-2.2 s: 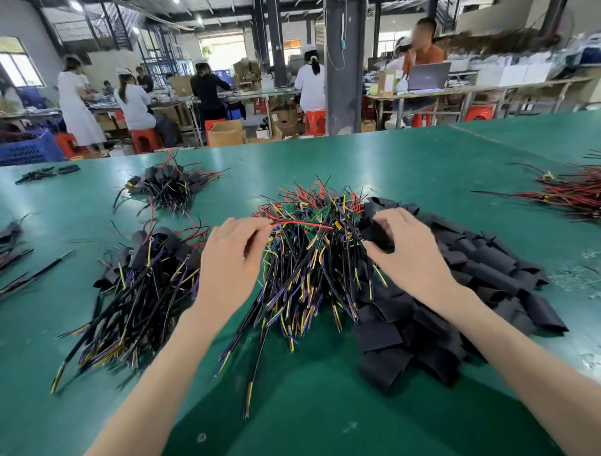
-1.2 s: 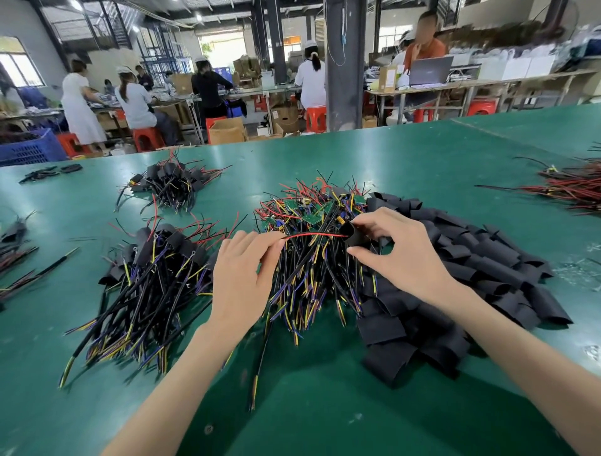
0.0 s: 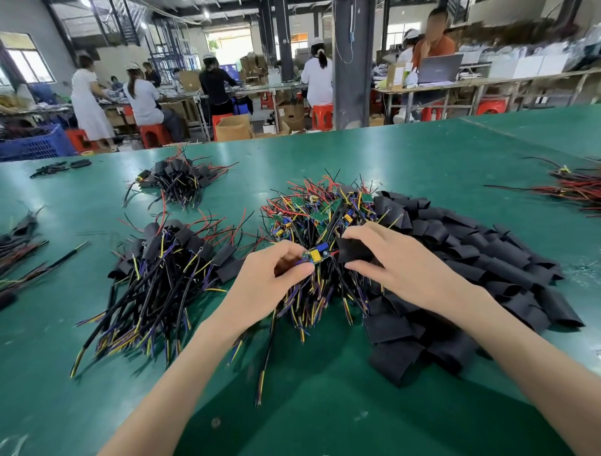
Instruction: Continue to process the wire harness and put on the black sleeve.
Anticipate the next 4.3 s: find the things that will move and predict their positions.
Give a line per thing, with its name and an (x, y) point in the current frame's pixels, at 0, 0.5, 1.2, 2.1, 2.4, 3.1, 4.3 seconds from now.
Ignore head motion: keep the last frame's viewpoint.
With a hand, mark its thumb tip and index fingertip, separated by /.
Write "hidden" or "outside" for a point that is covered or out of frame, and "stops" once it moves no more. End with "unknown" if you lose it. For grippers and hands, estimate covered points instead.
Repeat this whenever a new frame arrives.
wire harness with small circuit board: (316, 255) (324, 263) (325, 267) (324, 267) (263, 218) (137, 269) hidden
black sleeve: (353, 250) (350, 256) (342, 264) (336, 266) (276, 207) hidden (138, 252)
left hand: (310, 266)/(310, 261) (308, 265)/(316, 265) (316, 264)/(314, 257) (314, 265)/(318, 259) (256, 219)/(257, 217) (171, 256)/(161, 244) (326, 204)/(315, 195)
right hand: (347, 262)/(343, 236) (345, 270)/(338, 242) (337, 277)/(330, 249) (331, 278)/(327, 251) (405, 200)/(400, 188) (401, 247)/(411, 236) (402, 252)/(413, 243)

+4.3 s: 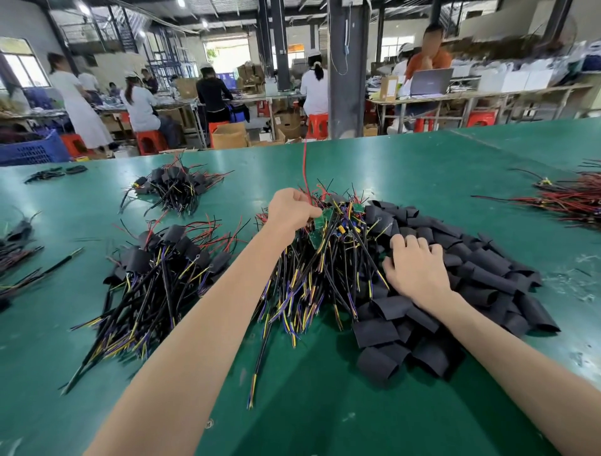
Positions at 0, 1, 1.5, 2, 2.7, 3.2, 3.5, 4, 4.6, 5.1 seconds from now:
wire harness with small circuit board: (314, 214) (308, 190) (310, 221) (304, 217) (219, 189) (282, 241) (292, 248) (259, 206) (284, 255) (294, 260)
black sleeve: hidden (397, 240) (361, 223) (321, 212) (319, 206) (361, 219) (377, 228) (371, 236) (365, 248) (363, 248)
left hand: (318, 214)/(307, 206) (309, 176)/(306, 173) (306, 208)/(296, 212) (300, 205)/(293, 213) (214, 155)/(234, 170) (293, 232)/(296, 232) (296, 245)/(310, 251) (272, 195)/(275, 196) (289, 254)/(297, 248) (302, 262)/(309, 252)
right hand: (391, 261)/(401, 252) (397, 263)/(396, 234) (356, 224)/(342, 216) (320, 203)/(305, 203) (315, 205)/(306, 200) (357, 235)/(361, 208) (369, 238)/(372, 209) (361, 247)/(364, 221) (355, 260)/(356, 229) (355, 260)/(352, 230)

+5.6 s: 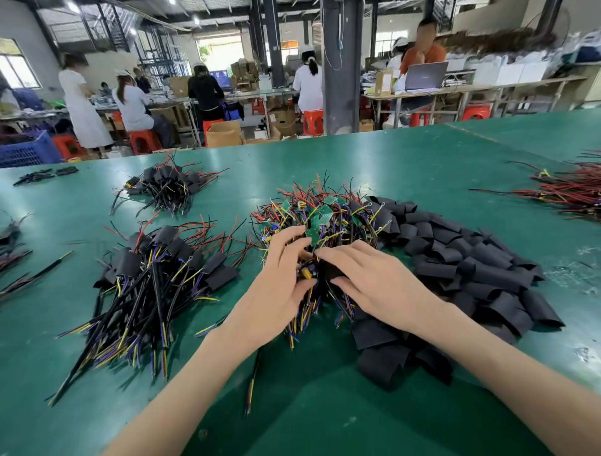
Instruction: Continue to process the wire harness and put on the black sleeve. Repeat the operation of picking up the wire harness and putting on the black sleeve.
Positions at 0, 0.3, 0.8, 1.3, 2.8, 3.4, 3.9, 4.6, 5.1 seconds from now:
wire harness with small circuit board: (307, 270) (313, 267) (317, 273) (317, 272) (316, 271) (182, 205) (137, 249) hidden hidden
black sleeve: (330, 268) (337, 266) (338, 271) (335, 269) (327, 267) (189, 196) hidden hidden hidden
wire harness with small circuit board: hidden hidden hidden hidden hidden hidden hidden (315, 197) (246, 166)
left hand: (307, 279)/(310, 243) (314, 275)/(313, 254) (316, 284)/(317, 258) (311, 278)/(313, 254) (310, 274)/(310, 249) (177, 212)/(182, 190) (161, 241)/(150, 229) (320, 197)/(313, 208) (258, 156)/(262, 160)
right hand: (335, 281)/(321, 253) (337, 276)/(328, 248) (332, 281)/(326, 258) (333, 281)/(325, 258) (326, 277)/(324, 247) (425, 243)/(409, 234) (411, 254)/(405, 244) (406, 256)/(399, 243) (410, 246)/(403, 237)

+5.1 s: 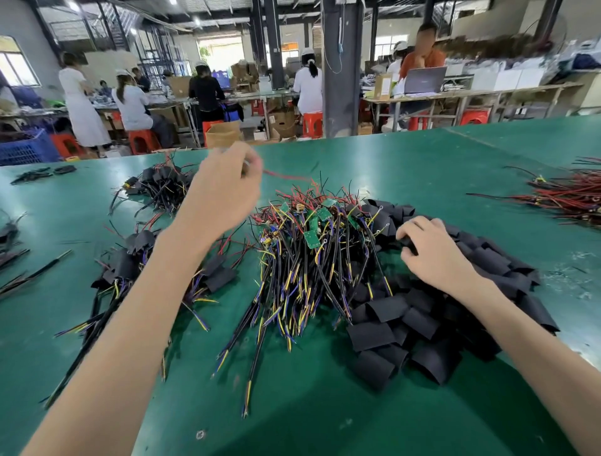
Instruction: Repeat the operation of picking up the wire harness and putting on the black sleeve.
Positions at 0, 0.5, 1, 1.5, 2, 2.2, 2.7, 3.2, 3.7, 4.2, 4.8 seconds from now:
wire harness with small circuit board: (246, 169) (250, 241) (256, 246) (268, 255) (273, 256) (289, 265) (311, 265) (313, 265) (315, 272) (320, 281) (316, 279)
black sleeve: (408, 241) (381, 234) (367, 245) (367, 239) (357, 251) (347, 255) (334, 265) (334, 265) (334, 270) (336, 282) (331, 280)
left hand: (258, 159)/(262, 163) (267, 238)/(265, 237) (272, 241)/(272, 244) (285, 251)/(285, 253) (292, 253)/(289, 251) (312, 274)/(301, 245) (315, 274)/(314, 260) (313, 268)/(314, 260) (318, 276)/(316, 265) (322, 286)/(312, 274) (315, 280)/(308, 276)
right hand: (407, 249)/(401, 240) (366, 240)/(361, 228) (358, 254)/(355, 236) (358, 249)/(357, 227) (350, 262)/(345, 237) (340, 268)/(338, 240) (331, 280)/(324, 251) (335, 278)/(324, 251) (332, 281)/(322, 257) (329, 293)/(317, 271) (325, 292)/(317, 266)

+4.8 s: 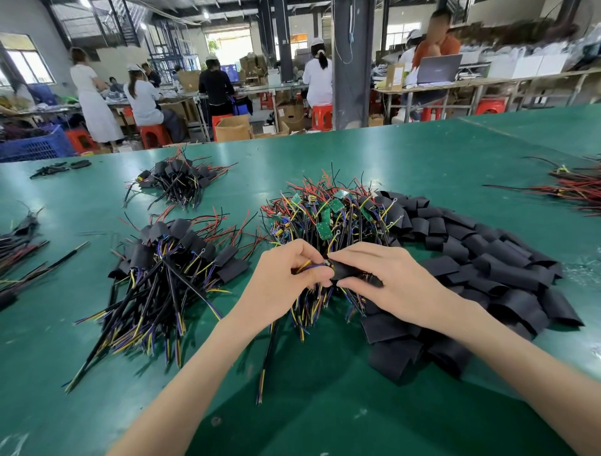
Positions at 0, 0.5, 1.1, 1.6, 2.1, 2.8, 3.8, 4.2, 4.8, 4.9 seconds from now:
wire harness with small circuit board: (329, 270) (329, 269) (156, 216) hidden hidden hidden hidden hidden hidden hidden
black sleeve: (345, 271) (343, 270) (162, 212) hidden hidden hidden hidden hidden hidden hidden
wire harness with small circuit board: hidden hidden hidden hidden (305, 231) (272, 148) (307, 250) (314, 257) (327, 266) (324, 266)
black sleeve: hidden hidden (402, 247) (411, 221) (404, 223) (400, 218) (375, 237) (372, 240) (340, 258) (345, 255)
left hand: (328, 270)/(321, 267) (321, 271)/(327, 272) (150, 228)/(150, 204) (188, 216)/(165, 195) (328, 218)/(308, 226) (285, 136)/(287, 158) (314, 247)/(321, 247) (308, 254)/(325, 250) (323, 285)/(336, 215) (324, 282)/(329, 215)
right hand: (338, 282)/(330, 256) (335, 281)/(325, 253) (390, 254)/(397, 239) (403, 227)/(410, 217) (394, 231)/(403, 216) (386, 229)/(396, 209) (365, 251)/(367, 224) (366, 253)/(362, 222) (342, 268)/(335, 239) (347, 264)/(344, 236)

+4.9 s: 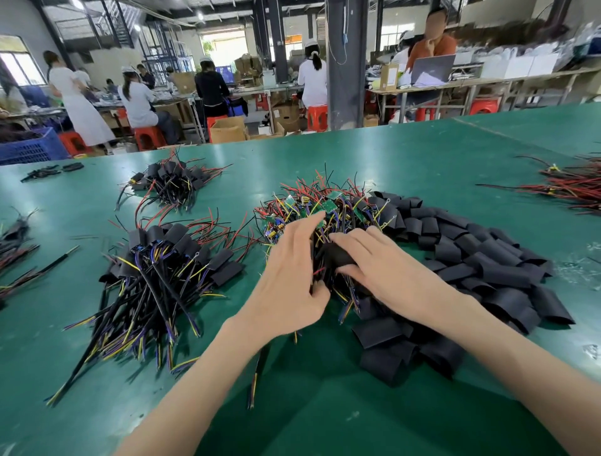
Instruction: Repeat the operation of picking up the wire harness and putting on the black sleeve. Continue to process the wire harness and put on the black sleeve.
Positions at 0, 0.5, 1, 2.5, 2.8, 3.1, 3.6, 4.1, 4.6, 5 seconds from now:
wire harness with small circuit board: (316, 268) (314, 256) (327, 257) (320, 260) (201, 195) (164, 241) (168, 242) (168, 242) (168, 242) hidden
black sleeve: (337, 257) (368, 225) (351, 249) (332, 256) (212, 186) (172, 232) (175, 228) (175, 228) (175, 228) hidden
wire harness with small circuit board: hidden hidden hidden hidden hidden hidden hidden (328, 211) (316, 165) (293, 108)
black sleeve: hidden hidden hidden hidden hidden (422, 266) (409, 221) (401, 214) (402, 211) (391, 220)
left hand: (317, 284)/(321, 217) (321, 272)/(311, 264) (321, 258)/(322, 263) (321, 261)/(319, 256) (201, 195)/(198, 194) (155, 238)/(138, 246) (290, 202)/(298, 200) (333, 200)/(323, 195) (313, 161)/(317, 148) (289, 88)/(284, 108)
right hand: (340, 266)/(337, 238) (364, 241)/(360, 212) (351, 262)/(342, 235) (343, 257)/(336, 226) (435, 253)/(408, 249) (426, 273)/(406, 259) (412, 230)/(410, 218) (399, 218)/(399, 197) (397, 213)/(398, 192) (385, 225)/(388, 203)

